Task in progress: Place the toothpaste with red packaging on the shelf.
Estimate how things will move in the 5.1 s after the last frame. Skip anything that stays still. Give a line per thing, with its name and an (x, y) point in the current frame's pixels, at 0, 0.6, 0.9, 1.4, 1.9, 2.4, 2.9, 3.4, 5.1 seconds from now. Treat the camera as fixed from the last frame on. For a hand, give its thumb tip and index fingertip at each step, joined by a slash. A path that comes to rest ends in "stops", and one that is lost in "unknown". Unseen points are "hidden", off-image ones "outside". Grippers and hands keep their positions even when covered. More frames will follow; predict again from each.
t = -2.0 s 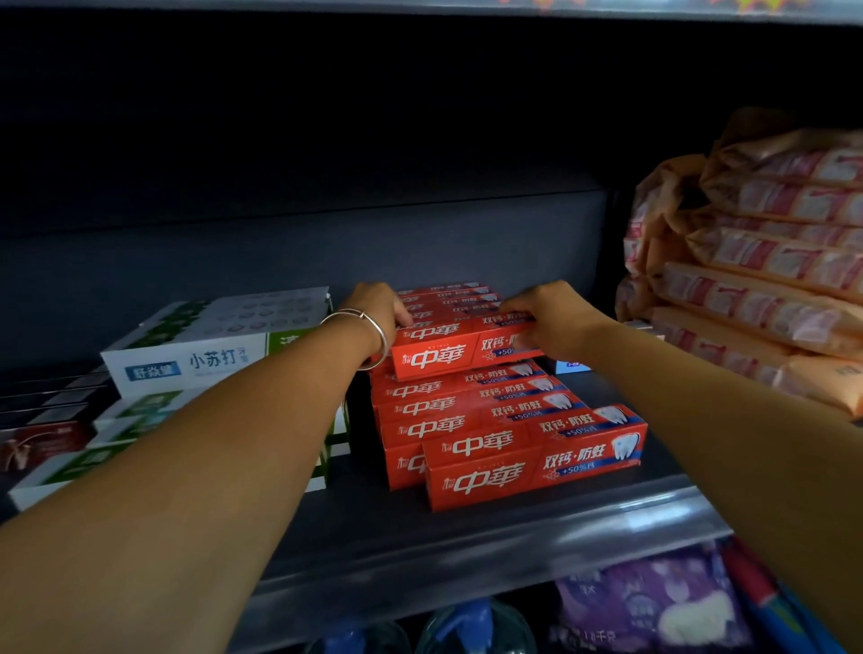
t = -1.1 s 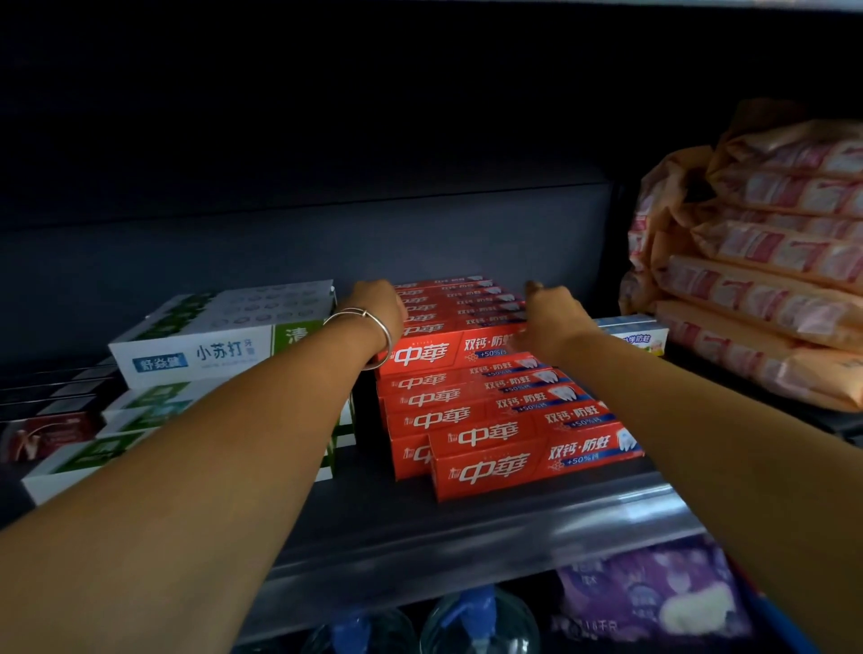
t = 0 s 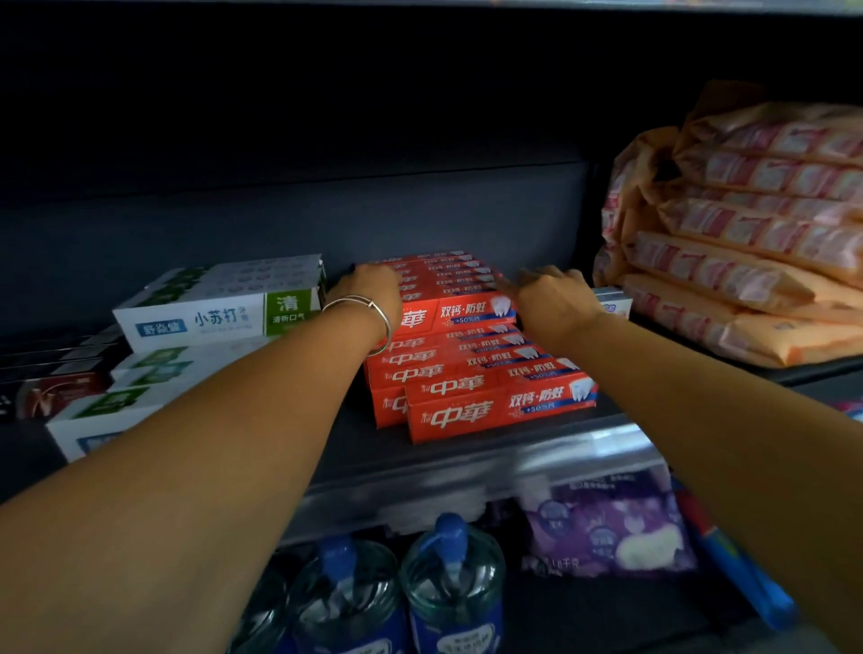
left hand: (388, 293)/(398, 284) (529, 480)/(498, 403) outside/(539, 629) outside outside outside outside outside outside
right hand: (501, 321)/(494, 280) (648, 545)/(590, 455) outside/(615, 653) outside outside outside outside outside outside

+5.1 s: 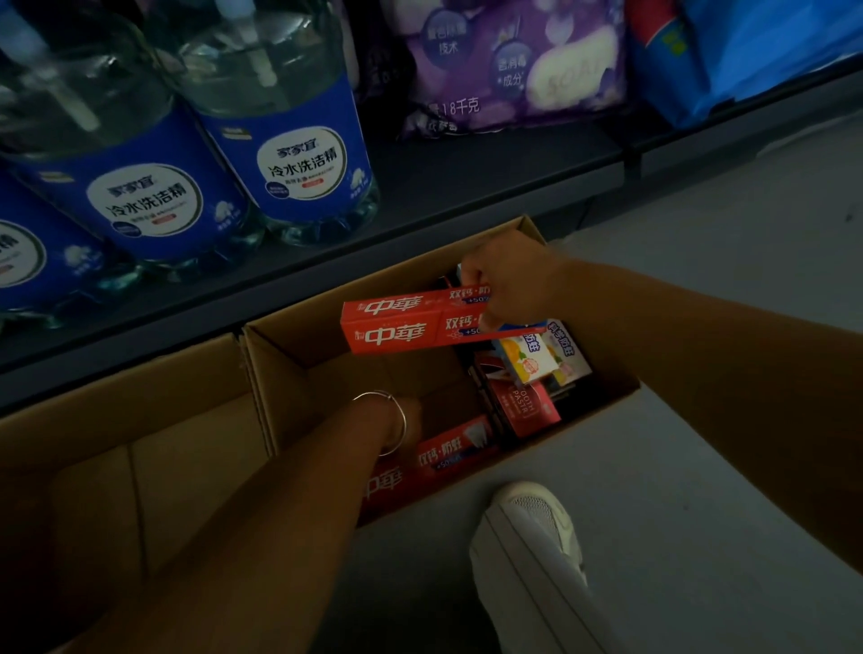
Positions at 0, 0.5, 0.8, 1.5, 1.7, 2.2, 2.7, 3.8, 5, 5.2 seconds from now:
pair of red toothpaste boxes: (438, 320) (439, 314) (437, 276) hidden hidden hidden hidden hidden hidden hidden
pair of red toothpaste boxes: (421, 461) (421, 444) (405, 421) (268, 355) hidden hidden hidden hidden hidden hidden
left hand: (416, 468)/(407, 445) (408, 460)/(415, 426) (402, 438)/(410, 387) (298, 370)/(352, 247) unknown
right hand: (474, 322)/(464, 288) (473, 316)/(460, 279) (480, 291)/(470, 244) outside unknown

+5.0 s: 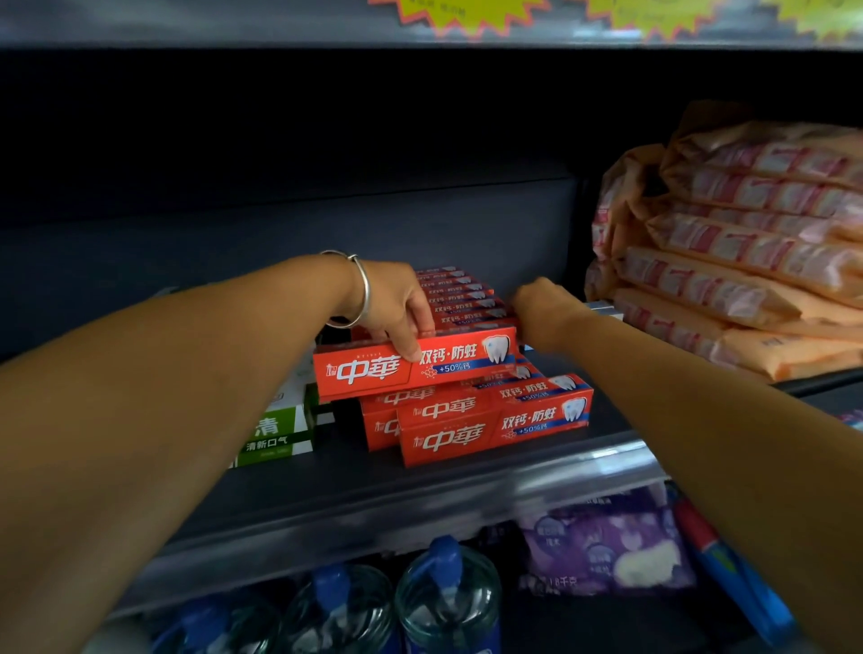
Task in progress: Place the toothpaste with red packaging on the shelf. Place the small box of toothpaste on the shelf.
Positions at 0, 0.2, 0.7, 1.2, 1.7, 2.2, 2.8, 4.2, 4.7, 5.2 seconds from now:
pair of red toothpaste boxes: (417, 363) (426, 352) (440, 355) (443, 358) (441, 360) (450, 358) stops
left hand: (423, 360)/(434, 336) (435, 352)/(442, 323) (448, 357)/(453, 317) (449, 360)/(457, 322) (447, 364)/(454, 324) (452, 361)/(462, 320) (600, 563)/(568, 431) outside outside outside
right hand: (504, 328)/(509, 320) (514, 332)/(515, 318) (531, 352)/(530, 331) (521, 353)/(528, 335) (521, 348)/(526, 335) (546, 351)/(548, 343) (626, 531)/(614, 448) outside outside outside

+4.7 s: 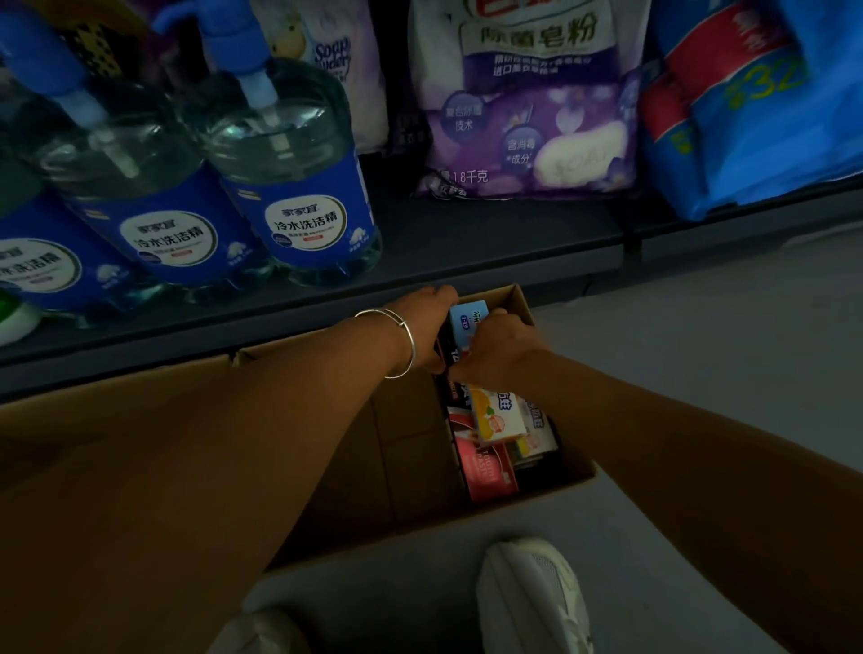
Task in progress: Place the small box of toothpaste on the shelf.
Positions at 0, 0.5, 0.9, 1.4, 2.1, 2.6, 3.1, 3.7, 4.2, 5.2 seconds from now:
small blue children's toothpaste box: (487, 373) (569, 341) (575, 332) (578, 330) (575, 313) (626, 134) hidden hidden hidden outside
small blue children's toothpaste box: (533, 425) (533, 425) (549, 397) (557, 413) (563, 411) hidden hidden hidden hidden hidden
left hand: (445, 369)/(456, 304) (482, 372)/(493, 317) (515, 386)/(509, 331) (512, 384)/(499, 344) (504, 362)/(499, 339) (482, 260)/(500, 226) unknown
right hand: (451, 370)/(487, 326) (520, 341)/(550, 320) (528, 328)/(564, 301) (532, 329)/(565, 296) (524, 318)/(546, 282) (565, 116)/(546, 91) unknown

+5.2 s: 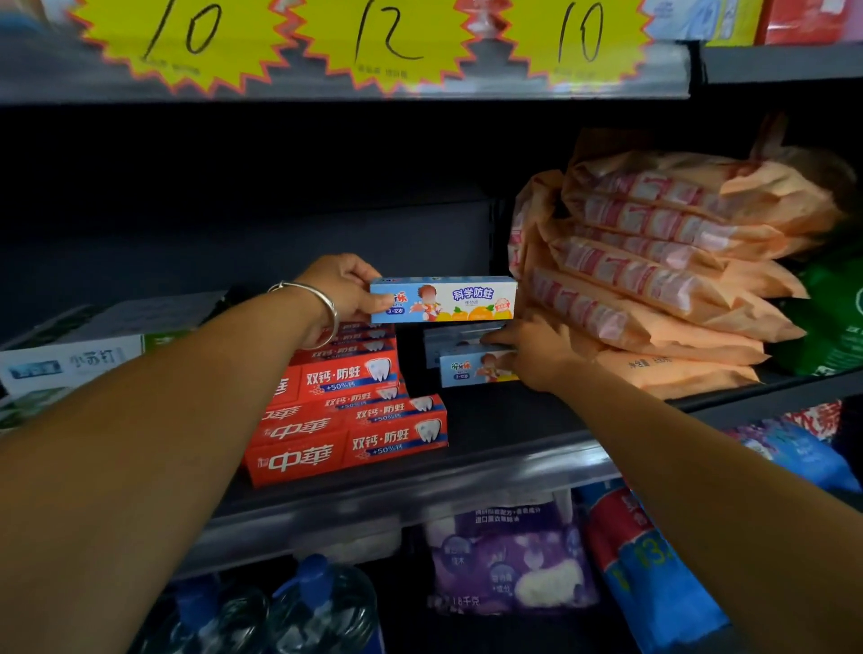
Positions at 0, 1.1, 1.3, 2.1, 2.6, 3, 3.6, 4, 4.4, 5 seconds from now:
small blue children's toothpaste box: (488, 367) (470, 364) (471, 364) (473, 359) (475, 358) (474, 359) (489, 353) stops
small blue children's toothpaste box: (444, 299) (461, 302) (465, 304) (474, 320) (477, 325) (477, 323) (489, 322) (491, 363) (486, 371) (487, 369)
left hand: (392, 303)/(382, 285) (430, 295)/(411, 289) (431, 300)/(419, 283) (436, 320)/(424, 307) (434, 331)/(425, 323) (437, 331)/(427, 320) (445, 332)/(433, 320) (447, 374)/(434, 348) stops
right hand: (485, 356)/(479, 334) (475, 357)/(469, 342) (477, 355)/(467, 342) (499, 350)/(494, 346) (513, 357)/(510, 348) (514, 357)/(510, 349) (524, 355)/(516, 344) (535, 382)/(523, 369) (524, 383)/(514, 373) (526, 384)/(520, 372)

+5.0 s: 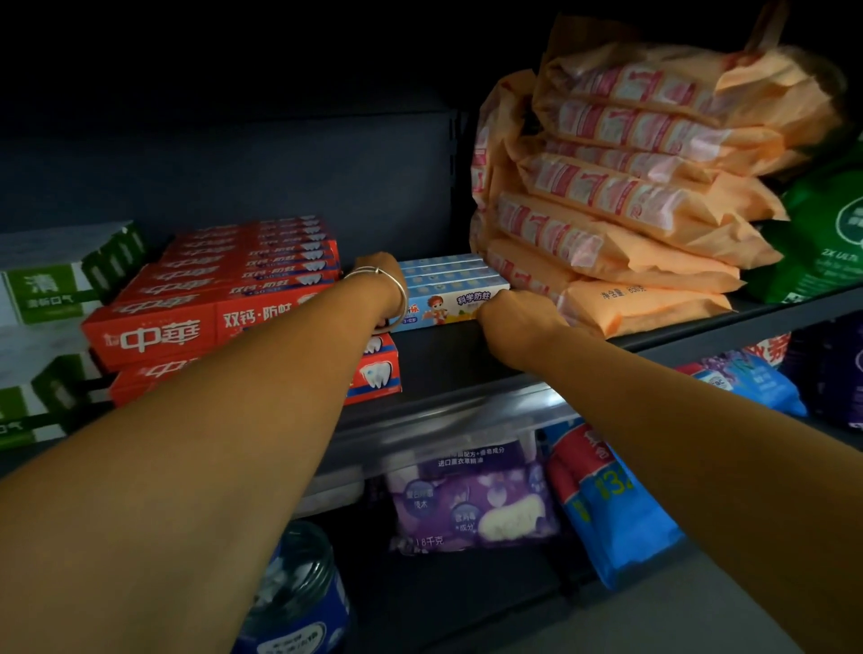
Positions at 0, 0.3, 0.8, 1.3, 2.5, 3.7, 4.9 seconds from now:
left hand: (395, 310)/(382, 287) (408, 309)/(396, 278) (496, 603)/(460, 491) outside outside outside outside
right hand: (490, 319)/(483, 307) (503, 341)/(492, 319) (520, 594)/(516, 482) outside outside outside outside

